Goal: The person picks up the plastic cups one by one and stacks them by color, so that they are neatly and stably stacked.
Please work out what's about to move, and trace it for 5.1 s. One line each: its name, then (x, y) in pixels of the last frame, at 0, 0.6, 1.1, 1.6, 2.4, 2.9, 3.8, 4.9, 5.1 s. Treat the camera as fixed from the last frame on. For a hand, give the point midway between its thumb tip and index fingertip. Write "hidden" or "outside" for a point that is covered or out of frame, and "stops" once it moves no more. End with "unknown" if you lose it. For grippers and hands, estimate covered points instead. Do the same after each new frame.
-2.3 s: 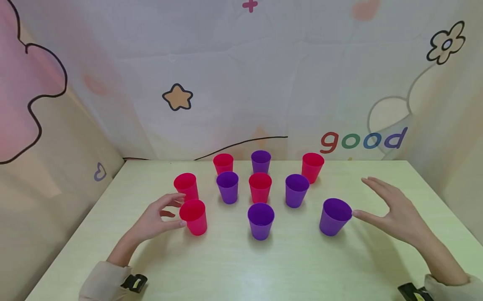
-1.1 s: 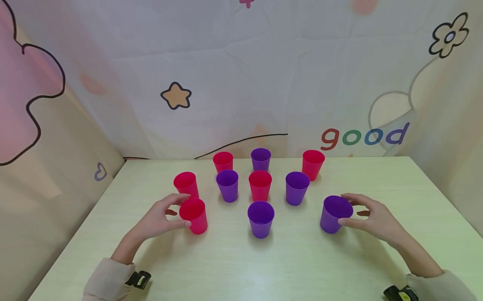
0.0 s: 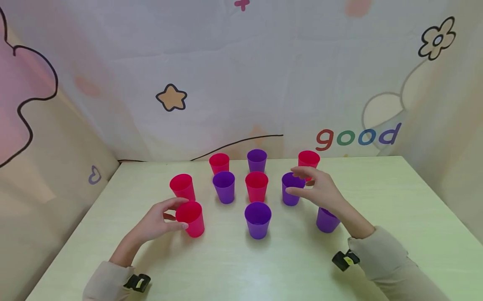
red plastic cup: (257, 186) (257, 186) (257, 186) (257, 186) (256, 183) (256, 177) (245, 177) (218, 186) (213, 188)
right hand: (288, 177) (269, 175) (262, 177) (260, 179) (258, 175) (259, 168) (248, 168) (223, 174) (217, 176)

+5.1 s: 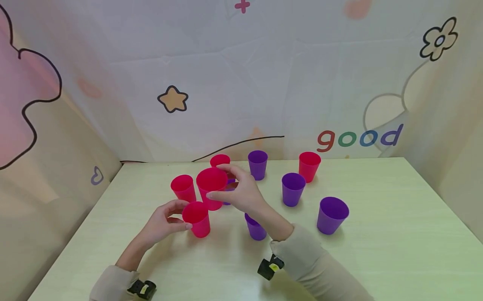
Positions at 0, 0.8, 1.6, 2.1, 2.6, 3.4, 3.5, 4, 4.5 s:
red plastic cup: (213, 189) (196, 198) (195, 209) (195, 213) stops
right hand: (217, 177) (203, 186) (200, 199) (200, 204) (201, 205) (202, 202) (202, 201) (212, 196) (229, 191)

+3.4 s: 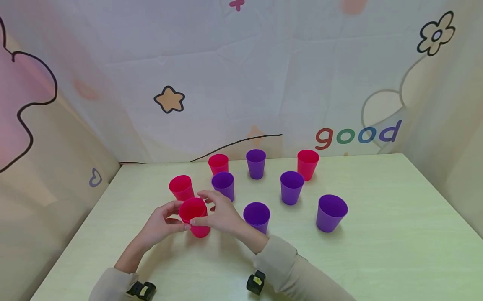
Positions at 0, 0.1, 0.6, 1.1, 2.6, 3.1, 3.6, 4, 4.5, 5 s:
right hand: (200, 203) (200, 201) (209, 196) (227, 191) (289, 179) (308, 170) (318, 166) (318, 161) (314, 158) (313, 157)

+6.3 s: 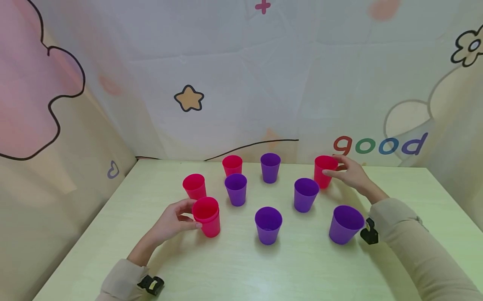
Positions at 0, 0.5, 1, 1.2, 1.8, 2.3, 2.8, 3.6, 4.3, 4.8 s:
red plastic cup: (325, 171) (330, 168) (337, 164) (340, 161) (341, 163) (337, 168) (325, 174) (291, 183) (272, 187) (255, 190)
right hand: (324, 163) (329, 160) (338, 154) (341, 151) (341, 151) (337, 157) (325, 162) (292, 171) (275, 175) (257, 179)

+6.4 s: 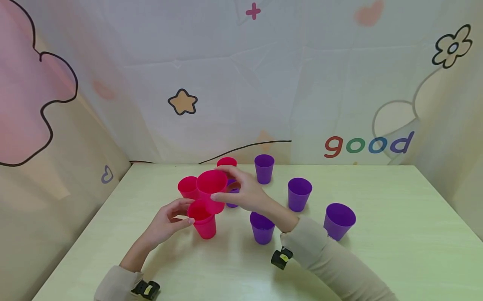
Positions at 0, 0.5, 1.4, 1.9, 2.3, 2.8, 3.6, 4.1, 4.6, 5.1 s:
red plastic cup: (213, 191) (207, 191) (198, 199) (199, 202) (198, 206) (200, 208) stops
right hand: (218, 181) (213, 181) (204, 189) (204, 194) (203, 198) (204, 201) (206, 205) (208, 192) (208, 194) (211, 198)

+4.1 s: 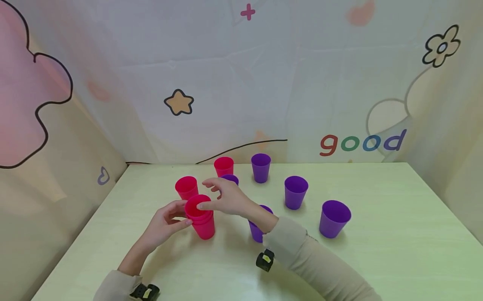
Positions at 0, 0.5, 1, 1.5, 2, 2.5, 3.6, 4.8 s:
red plastic cup: (205, 229) (204, 229) (205, 229) (211, 229) (217, 228) stops
red plastic cup: (202, 222) (202, 223) (202, 222) (209, 222) (214, 222) stops
red plastic cup: (199, 209) (199, 209) (199, 209) (206, 208) (212, 208) stops
left hand: (198, 208) (198, 207) (200, 207) (208, 207) (212, 207) (210, 208) (185, 188) (192, 183)
right hand: (206, 192) (205, 193) (208, 197) (228, 191) (230, 194) (220, 200) stops

